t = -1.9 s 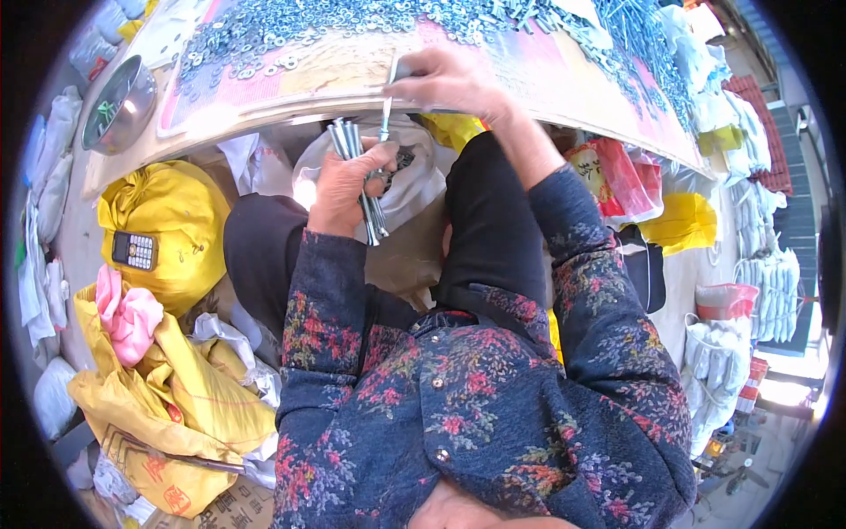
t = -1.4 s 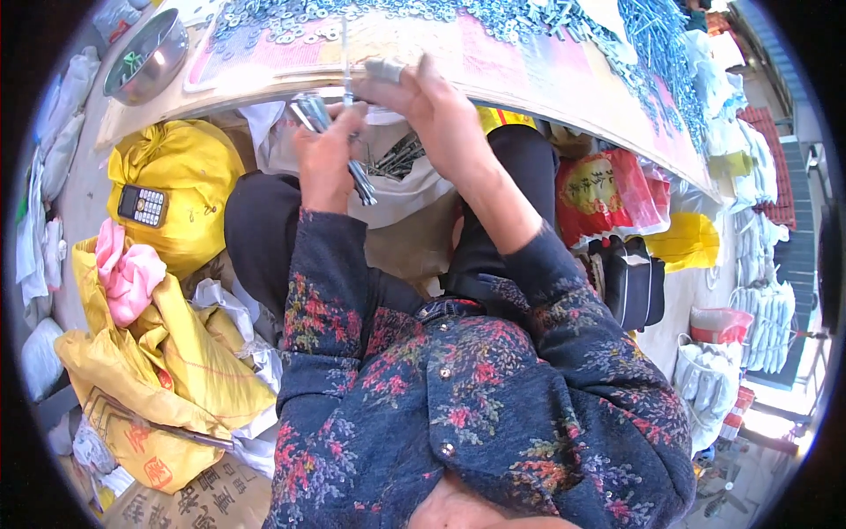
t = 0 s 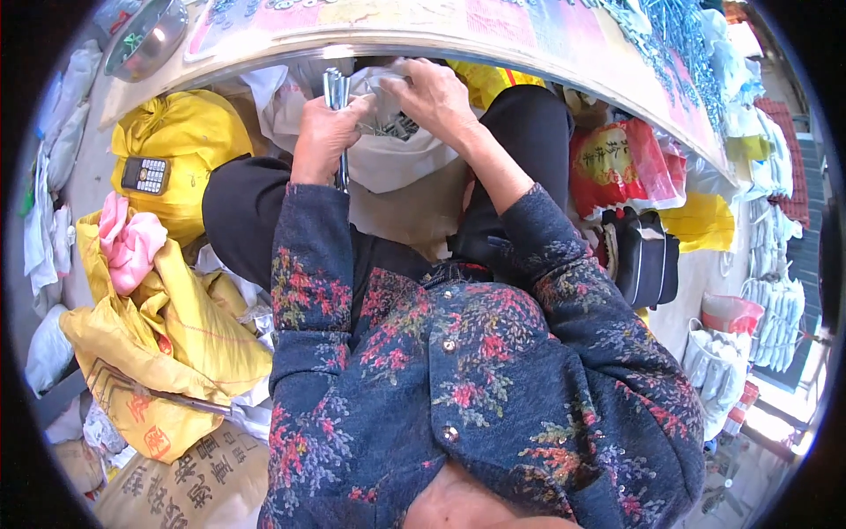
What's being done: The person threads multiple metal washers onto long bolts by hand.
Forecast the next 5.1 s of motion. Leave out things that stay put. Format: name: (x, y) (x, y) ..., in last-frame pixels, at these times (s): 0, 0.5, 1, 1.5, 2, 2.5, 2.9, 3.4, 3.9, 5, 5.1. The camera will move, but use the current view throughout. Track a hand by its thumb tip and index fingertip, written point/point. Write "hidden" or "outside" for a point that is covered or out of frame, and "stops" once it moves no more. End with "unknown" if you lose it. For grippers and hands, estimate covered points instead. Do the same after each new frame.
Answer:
bunch of long bolts: (338, 122) (401, 124) (419, 119) (424, 111) (386, 109) (337, 122) (334, 111) (344, 105) (350, 105) (372, 96) (384, 97)
long steel bolt: hidden (439, 84) (459, 71) (465, 57) (417, 48) (351, 46) (338, 46) (351, 40) (359, 48) (399, 36) (415, 42)
short metal sleeve: hidden hidden hidden (530, 9) (414, 57) (348, 83) hidden hidden hidden hidden hidden
left hand: (371, 99)/(370, 104) (421, 92)/(430, 101) (439, 93)/(439, 102) (450, 84)/(452, 94) (408, 78)/(408, 78) (330, 75)/(356, 66) (348, 65)/(356, 61) (366, 64)/(370, 61) (368, 60)/(372, 61) (407, 66)/(406, 67) (418, 73)/(416, 72)
right hand: (381, 81)/(396, 79) (471, 37)/(471, 55) (568, 1)/(570, 3) (541, 8)/(527, 7) (427, 31)/(413, 35) (353, 25)/(354, 37) outside outside (378, 45)/(373, 38) outside outside/(425, 3)

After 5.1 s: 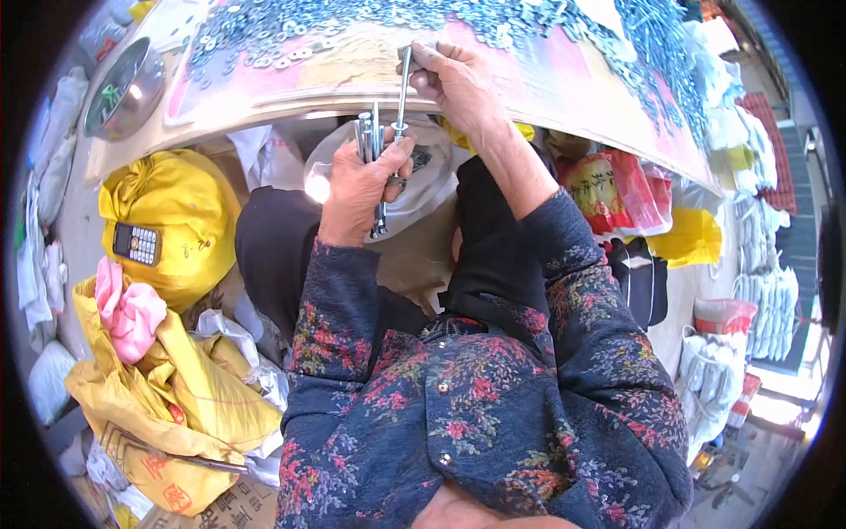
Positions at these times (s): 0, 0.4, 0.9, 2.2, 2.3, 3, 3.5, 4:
bunch of long bolts: (373, 169) (401, 182) (412, 171) (315, 176) (349, 171) (330, 172) (316, 189) (311, 194)
long steel bolt: (402, 106) (432, 115) (450, 111) (318, 104) (378, 111) (362, 98) (314, 106) (379, 136)
left hand: (406, 142)/(404, 138) (428, 150)/(426, 149) (445, 152)/(440, 147) (344, 135)/(341, 138) (370, 141)/(365, 140) (344, 143)/(340, 134) (327, 151)/(328, 146) (348, 162)/(346, 163)
right hand: (416, 47)/(410, 58) (445, 65)/(444, 71) (519, 37)/(528, 43) (415, 68)/(368, 73) (382, 82)/(371, 73) (378, 87)/(340, 110) (358, 116)/(342, 104) (372, 134)/(384, 126)

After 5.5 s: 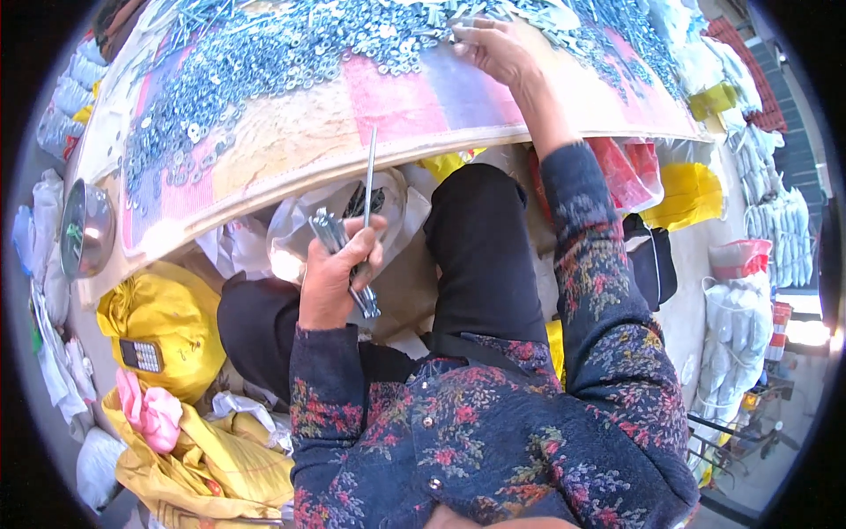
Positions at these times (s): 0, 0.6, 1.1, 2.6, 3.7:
bunch of long bolts: (345, 262) (311, 273) (282, 299) (300, 253) (340, 243)
long steel bolt: (369, 185) (332, 197) (249, 224) (298, 182) (360, 164)
left hand: (371, 229)/(380, 233) (335, 245)/(342, 249) (244, 252)/(267, 236) (315, 212)/(323, 206) (367, 208)/(364, 204)
right hand: (455, 26)/(449, 30) (320, 136)/(339, 135) (246, 237)/(260, 231) (305, 81)/(319, 80) (420, 57)/(438, 59)

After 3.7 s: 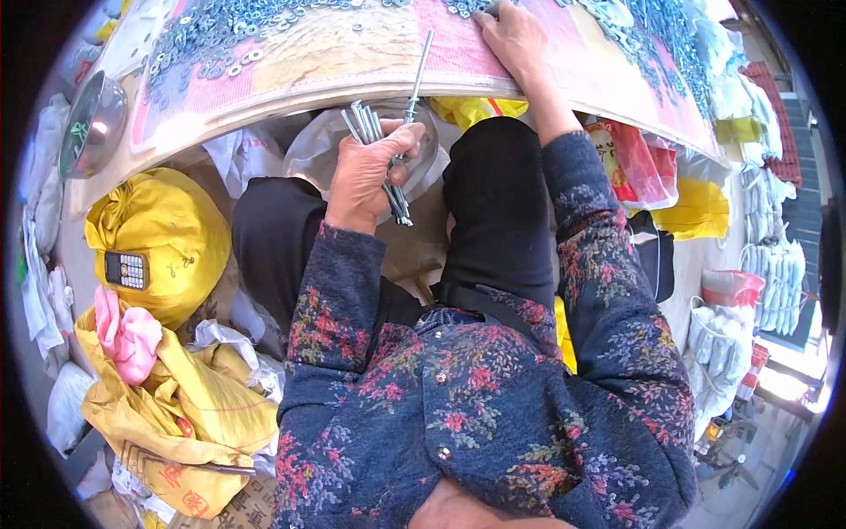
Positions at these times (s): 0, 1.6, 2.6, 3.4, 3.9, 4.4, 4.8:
bunch of long bolts: (378, 163) (264, 192) (289, 186) (243, 171) (293, 194) (253, 174) (302, 215)
long steel bolt: (416, 87) (249, 122) (297, 123) (258, 113) (276, 114) (271, 116) (301, 139)
left hand: (415, 131)/(411, 128) (290, 142)/(286, 142) (309, 148)/(301, 142) (293, 150)/(287, 146) (305, 152)/(300, 144) (292, 154)/(297, 149) (318, 174)/(314, 167)
right hand: (486, 10)/(501, 17) (341, 80)/(295, 95) (315, 100)/(291, 114) (272, 221)/(267, 205) (284, 194)/(274, 185) (276, 216)/(270, 196) (298, 158)/(296, 150)

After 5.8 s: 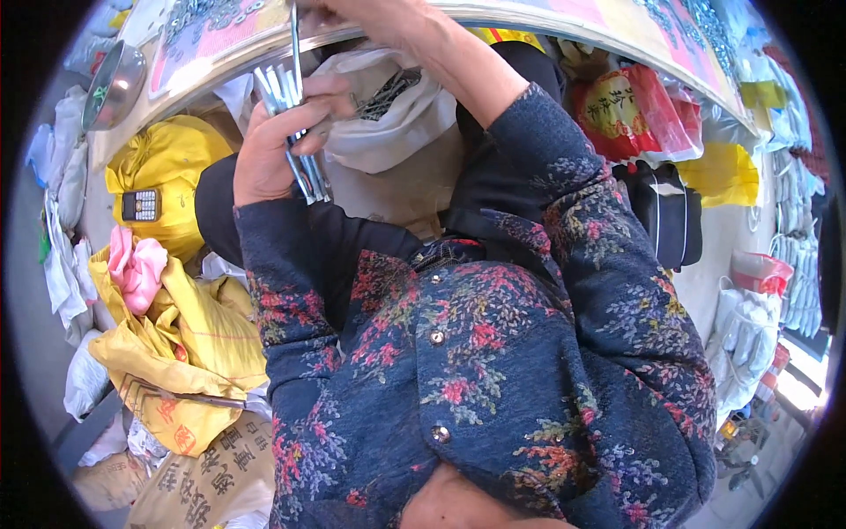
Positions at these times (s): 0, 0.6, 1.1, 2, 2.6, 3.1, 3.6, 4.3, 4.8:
bunch of long bolts: (293, 135) (405, 71) (259, 80) (362, 97) (286, 112) (293, 105) (320, 102) (349, 91) (361, 87)
long steel bolt: (295, 56) (422, 2) (259, 24) (403, 36) (279, 38) (307, 33) (322, 34) (373, 16) (386, 13)
left hand: (320, 100)/(336, 82) (423, 34)/(432, 44) (260, 39)/(274, 40) (395, 57)/(400, 76) (283, 62)/(305, 56) (309, 57)/(319, 56) (321, 49)/(336, 50) (374, 48)/(384, 55) (392, 49)/(390, 52)
right hand: outside/(309, 10) outside outside outside outside outside (354, 24)/(349, 13) outside outside

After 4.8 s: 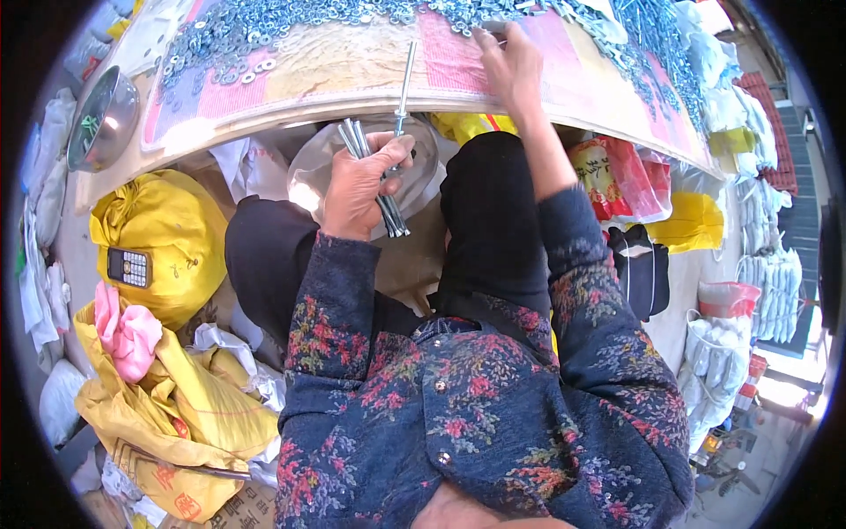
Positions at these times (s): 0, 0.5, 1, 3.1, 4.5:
bunch of long bolts: (373, 179) (374, 181) (341, 196) (331, 201) (389, 181)
long steel bolt: (403, 99) (411, 104) (367, 114) hidden hidden
left hand: (407, 142)/(403, 142) (410, 149)/(405, 148) (370, 160)/(366, 159) (367, 167)/(369, 167) (418, 148)/(424, 161)
right hand: (456, 40)/(466, 38) (439, 50)/(438, 56) (372, 65)/(374, 67) (389, 123)/(400, 120) (506, 33)/(494, 44)

